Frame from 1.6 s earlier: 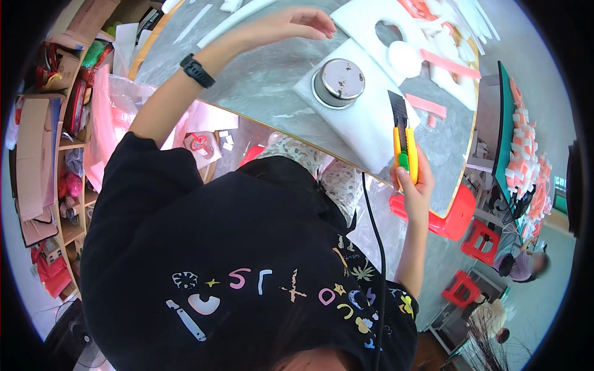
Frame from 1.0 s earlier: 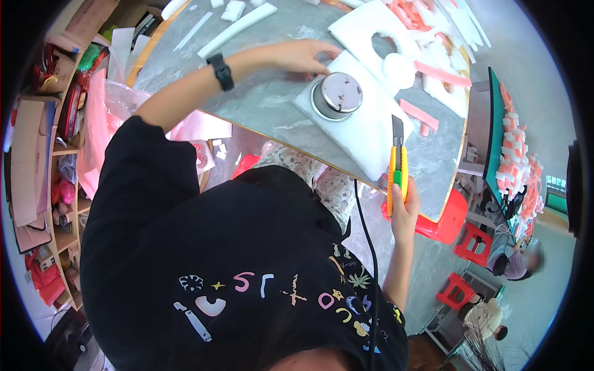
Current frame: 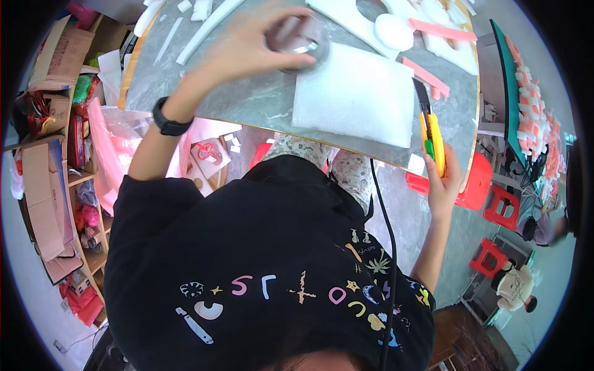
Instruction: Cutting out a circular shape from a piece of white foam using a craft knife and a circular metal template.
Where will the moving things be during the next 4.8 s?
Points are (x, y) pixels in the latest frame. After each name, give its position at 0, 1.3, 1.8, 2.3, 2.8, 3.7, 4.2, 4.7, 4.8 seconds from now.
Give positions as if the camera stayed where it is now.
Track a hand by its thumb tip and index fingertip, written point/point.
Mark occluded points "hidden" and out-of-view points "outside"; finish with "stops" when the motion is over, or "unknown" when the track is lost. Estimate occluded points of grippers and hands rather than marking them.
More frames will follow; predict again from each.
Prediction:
yellow craft knife: (431, 134) (417, 113) (421, 114) (414, 119) (417, 126) (416, 109) (424, 113) (421, 111) (421, 108)
white rectangular foam sheet: (354, 96) (348, 83) (358, 82) (358, 80) (368, 81) (366, 79) (388, 64) stops
round metal tin: (297, 41) (250, 43) stops
left hand: (305, 65)/(315, 18) (323, 91)/(322, 86) (326, 86)/(334, 79) (347, 69)/(341, 74) (344, 56)/(351, 71) (328, 129)/(324, 77) (372, 111)/(363, 95) (367, 114)/(361, 85) (364, 111)/(359, 85)
right hand: (426, 154)/(433, 142) (417, 124)/(406, 117) (419, 127)/(411, 116) (408, 133)/(405, 121) (411, 140)/(405, 126) (416, 117)/(406, 112) (423, 119)/(413, 115) (424, 113)/(411, 111) (422, 112)/(409, 110)

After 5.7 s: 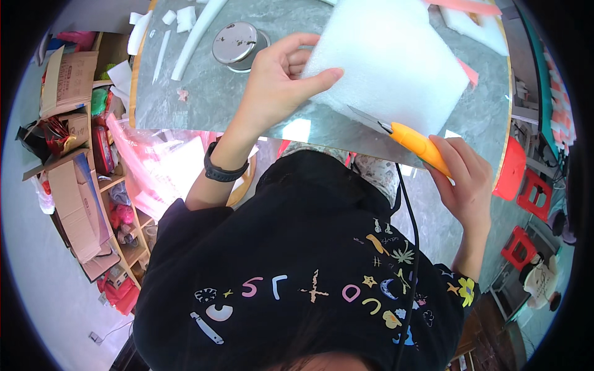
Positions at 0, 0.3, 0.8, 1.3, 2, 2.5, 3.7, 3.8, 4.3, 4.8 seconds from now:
yellow craft knife: (416, 144) (413, 142) (431, 130) (448, 120) (453, 110) (463, 151) (452, 153) (451, 155) (443, 167) (436, 113)
white rectangular foam sheet: (385, 65) (383, 65) (384, 79) (378, 79) (379, 100) (394, 95) (392, 105) (393, 106) (394, 101) (366, 78)
left hand: (340, 76)/(329, 46) (341, 76)/(330, 46) (333, 79)/(333, 48) (327, 86)/(321, 59) (331, 159)/(351, 109) (364, 152)/(391, 137) (379, 156)/(405, 148) (378, 157)/(405, 148) (379, 152)/(404, 142) (384, 141)/(390, 116)
right hand: (430, 164)/(436, 139) (432, 165)/(434, 137) (467, 154)/(462, 126) (477, 148)/(473, 121) (446, 128)/(445, 121) (474, 176)/(475, 140) (471, 186)/(460, 140) (469, 191)/(460, 144) (451, 203)/(455, 160) (463, 142)/(445, 103)

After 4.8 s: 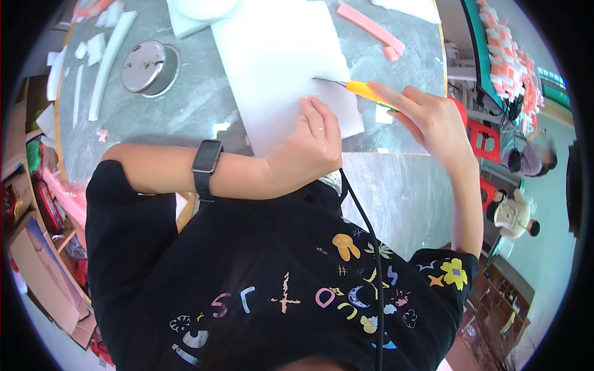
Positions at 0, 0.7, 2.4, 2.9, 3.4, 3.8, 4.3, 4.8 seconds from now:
yellow craft knife: (368, 93) (380, 87) (360, 100) (358, 91) (355, 89) (359, 89) (364, 91) (382, 87)
white rectangular foam sheet: (288, 72) (285, 71) (279, 63) (275, 57) (274, 59) (276, 60) (275, 60) (283, 65)
left hand: (317, 132)/(319, 106) (319, 130)/(336, 105) (307, 122)/(315, 93) (308, 117)/(315, 89) (310, 116)/(317, 89) (311, 116)/(318, 89) (311, 118)/(317, 90) (318, 118)/(332, 94)
right hand: (401, 115)/(376, 81) (409, 107)/(381, 73) (369, 120)/(365, 87) (364, 116)/(360, 80) (363, 113)/(358, 78) (366, 113)/(360, 77) (376, 118)/(368, 83) (401, 111)/(388, 76)

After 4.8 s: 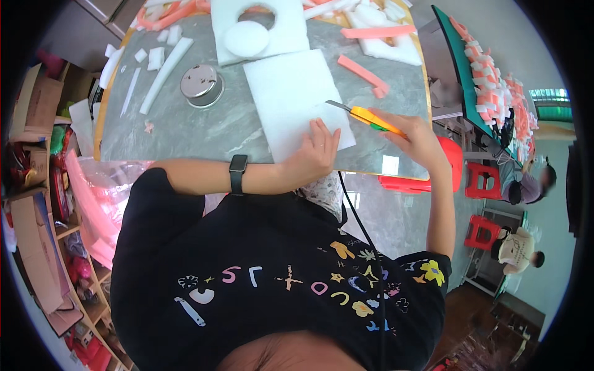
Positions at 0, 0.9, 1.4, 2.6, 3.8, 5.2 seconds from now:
yellow craft knife: (371, 119) (368, 110) (366, 108) (378, 132) (387, 127) (383, 129)
white rectangular foam sheet: (297, 102) (297, 105) (297, 107) (296, 107) (306, 115) (313, 134)
right hand: (387, 137)/(375, 110) (391, 124)/(368, 99) (394, 118)/(366, 98) (392, 147)/(380, 122) (396, 141)/(390, 119) (392, 148)/(390, 123)

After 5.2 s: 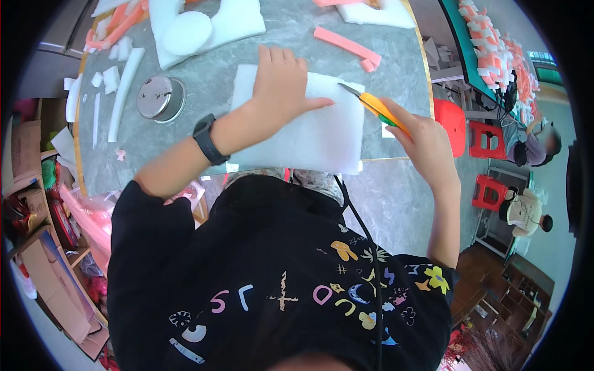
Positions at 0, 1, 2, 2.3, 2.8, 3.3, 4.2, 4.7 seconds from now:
yellow craft knife: (379, 109) (379, 116) (390, 110) (390, 125) (385, 137) (379, 140) (402, 152) (396, 128)
white rectangular foam sheet: (299, 121) (298, 123) (299, 123) (298, 122) (297, 124) (299, 120) (300, 138) (305, 152)
left hand: (318, 102)/(292, 72) (328, 99)/(332, 61) (326, 98)/(331, 62) (327, 100)/(328, 62) (327, 101)/(327, 63) (328, 98)/(324, 61) (322, 106)/(305, 80) (306, 113)/(303, 115)
right hand: (391, 130)/(386, 100) (388, 137)/(387, 112) (400, 126)/(393, 104) (397, 141)/(394, 123) (388, 157)/(388, 141) (381, 157)/(389, 135) (398, 170)/(409, 146) (374, 143)/(384, 140)

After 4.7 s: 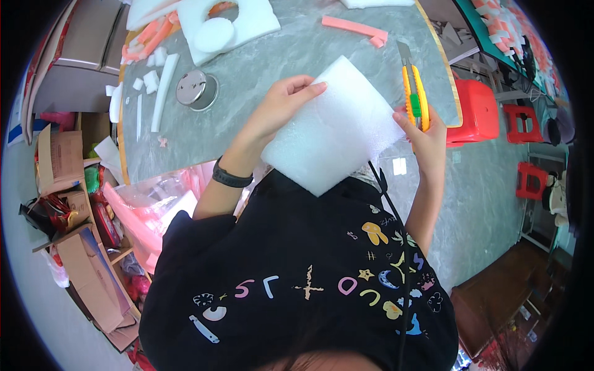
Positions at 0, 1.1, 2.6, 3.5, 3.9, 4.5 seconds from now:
yellow craft knife: (415, 96) (400, 98) (416, 110) (433, 72) (439, 94) (460, 116)
white rectangular foam sheet: (332, 127) (315, 136) (315, 77) (307, 8) (319, 47) (357, 70)
left hand: (325, 88)/(325, 94) (320, 83)/(320, 89) (332, 137)/(335, 110) outside outside (382, 19)/(375, 20)
right hand: (397, 113)/(407, 111) (385, 114)/(392, 109) (395, 124)/(404, 113) (453, 105)/(455, 76) (460, 128)/(461, 94) (485, 150)/(483, 114)

